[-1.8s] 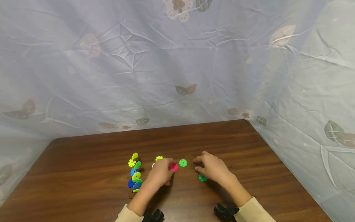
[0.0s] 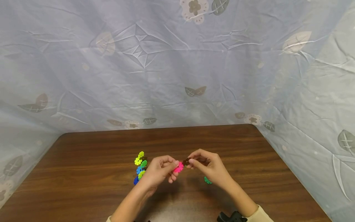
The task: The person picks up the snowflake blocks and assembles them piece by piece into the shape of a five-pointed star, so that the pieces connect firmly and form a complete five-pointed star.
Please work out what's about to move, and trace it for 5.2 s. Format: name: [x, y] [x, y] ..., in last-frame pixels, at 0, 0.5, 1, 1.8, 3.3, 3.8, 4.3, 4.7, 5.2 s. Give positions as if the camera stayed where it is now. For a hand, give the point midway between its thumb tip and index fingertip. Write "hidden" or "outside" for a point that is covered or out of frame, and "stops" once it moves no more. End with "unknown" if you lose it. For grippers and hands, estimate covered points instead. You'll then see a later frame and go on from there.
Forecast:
pink snowflake block: [179, 167] [178, 169] [176, 171] [168, 157] [176, 168] [175, 169] [175, 171] [175, 169] [169, 166]
brown snowflake block: [186, 162] [183, 163] [181, 165] [168, 150] [178, 161] [179, 161] [178, 164] [177, 161] hidden
dark green snowflake block: [207, 180] hidden hidden [208, 179] [183, 164] [183, 166] [181, 168] [180, 165] [178, 164]
left hand: [179, 165] [179, 166] [176, 166] [168, 158] [177, 169] [175, 169] [175, 171] [176, 169] [180, 165]
right hand: [189, 160] [187, 163] [183, 165] [207, 178] [187, 164] [185, 166] [182, 169] [182, 165] [178, 166]

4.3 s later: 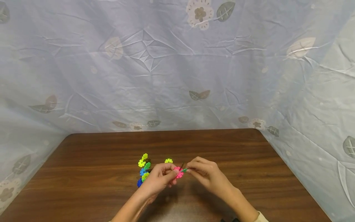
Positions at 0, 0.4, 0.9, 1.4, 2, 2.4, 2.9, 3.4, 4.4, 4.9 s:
pink snowflake block: [179, 173] [179, 171] [173, 168] [168, 167] [168, 167] [166, 165] stops
dark green snowflake block: [185, 170] [183, 167] [181, 166] [179, 166] [179, 168] [177, 164] [177, 165] [178, 166] hidden hidden
light green snowflake block: [193, 168] [193, 168] [193, 168] [192, 167] [194, 172] [188, 161] [184, 163] [184, 166] stops
left hand: [179, 173] [180, 171] [183, 167] [179, 164] [180, 165] [177, 162] stops
right hand: [186, 171] [185, 167] [182, 168] [191, 166] [192, 170] [188, 159] [185, 160] [184, 162] [182, 162] [182, 159]

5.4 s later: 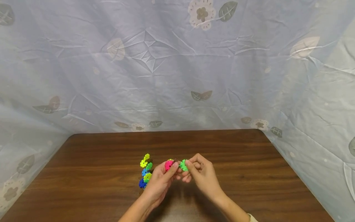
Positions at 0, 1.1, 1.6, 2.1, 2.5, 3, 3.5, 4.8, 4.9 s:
pink snowflake block: [169, 165] [167, 160] [144, 153] [128, 152] [133, 155] [146, 154] [160, 155] [156, 156] [155, 157]
dark green snowflake block: hidden hidden [149, 158] [133, 156] [139, 160] [150, 160] [163, 161] stops
light green snowflake block: [184, 165] [180, 163] [155, 162] [139, 160] [146, 164] [155, 165] [168, 166] [168, 161] [168, 161]
joined yellow, blue and brown snowflake blocks: hidden hidden [148, 189] [148, 189] [152, 190] [171, 167] [176, 167] [177, 162] [176, 162]
left hand: [179, 164] [176, 161] [155, 156] [141, 157] [147, 161] [159, 165] [171, 169] [167, 164] [167, 164]
right hand: [185, 163] [181, 161] [165, 165] [145, 190] [151, 190] [170, 164] [175, 164] [178, 158] [177, 159]

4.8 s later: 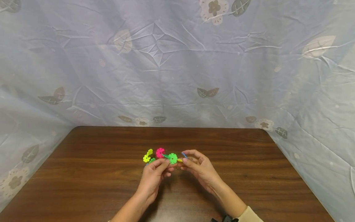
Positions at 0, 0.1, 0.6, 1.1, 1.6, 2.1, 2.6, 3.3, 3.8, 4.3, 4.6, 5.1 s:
pink snowflake block: [160, 153] [160, 153] [157, 152] [157, 153] [156, 159] [156, 159] [157, 160] [154, 152] [156, 147] [159, 144] [161, 145] [157, 141]
dark green snowflake block: [166, 156] [165, 156] [164, 155] [163, 156] [164, 159] [163, 160] [165, 160] [161, 155] [163, 151] [164, 149] [165, 149] [161, 146]
light green snowflake block: [172, 158] [172, 158] [171, 157] [171, 157] [171, 157] [171, 159] [172, 160] [169, 156] [169, 155] [169, 155] [170, 155] [165, 151]
joined yellow, blue and brown snowflake blocks: [181, 159] [181, 159] [180, 160] [178, 162] [179, 161] [178, 162] [178, 163] [175, 160] [175, 160] [173, 162] [174, 162] [168, 159]
right hand: [182, 156] [182, 156] [181, 158] [179, 161] [179, 159] [180, 159] [179, 160] [175, 160] [175, 161] [175, 161] [176, 161] [200, 159]

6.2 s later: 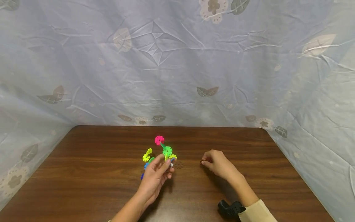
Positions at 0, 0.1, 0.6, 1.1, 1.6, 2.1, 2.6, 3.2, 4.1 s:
pink snowflake block: [159, 141] [159, 141] [164, 140] [165, 141] [164, 140] [160, 143] [145, 139] [128, 137] [135, 140]
dark green snowflake block: [163, 146] [163, 146] [168, 147] [168, 147] [167, 146] [163, 150] [149, 146] [130, 143] [138, 145]
light green snowflake block: [168, 151] [168, 151] [171, 153] [171, 154] [170, 153] [166, 157] [152, 152] [134, 149] [142, 151]
joined yellow, blue and brown snowflake blocks: [170, 160] [170, 160] [172, 161] [172, 162] [171, 162] [165, 164] [151, 159] [133, 157] [143, 163]
brown snowflake block: [202, 162] [196, 159] [183, 157] [180, 159] [179, 161] [173, 164] [161, 161] [144, 155] [152, 160]
joined dark blue, yellow and green snowflake blocks: [143, 176] [143, 176] [143, 176] [143, 176] [143, 176] [143, 176] [145, 175] [148, 174] [164, 162]
left hand: [171, 158] [171, 158] [173, 160] [174, 161] [173, 160] [172, 158] [159, 154] [141, 151] [148, 154]
right hand: [201, 162] [196, 158] [183, 155] [181, 158] [180, 158] [175, 162] [172, 159] [147, 174] [164, 164]

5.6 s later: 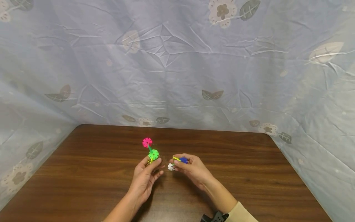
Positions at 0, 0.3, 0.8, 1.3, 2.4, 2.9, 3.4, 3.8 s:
pink snowflake block: [147, 142] [146, 143] [145, 142] [148, 143] [149, 139] [159, 133] [158, 134] [150, 131]
dark green snowflake block: [150, 149] [149, 148] [149, 148] [152, 149] [152, 146] [159, 140] [157, 142] [149, 137]
light green snowflake block: [154, 155] [153, 154] [153, 154] [156, 156] [154, 153] [159, 147] [157, 149] [148, 144]
joined yellow, blue and brown snowflake blocks: [151, 162] [150, 162] [151, 161] [153, 163] [150, 160] [153, 155] [150, 156] [142, 152]
brown snowflake block: [163, 163] [163, 163] [162, 163] [165, 164] [163, 159] [163, 157] [160, 159] [152, 155]
joined dark blue, yellow and green snowflake blocks: [179, 160] [178, 160] [175, 161] [175, 162] [170, 166] [171, 164] [168, 165] [160, 161]
left hand: [159, 157] [159, 155] [158, 156] [161, 157] [159, 154] [167, 158] [168, 161] [160, 153]
right hand: [174, 158] [172, 158] [172, 159] [172, 159] [170, 162] [171, 160] [168, 163] [174, 159]

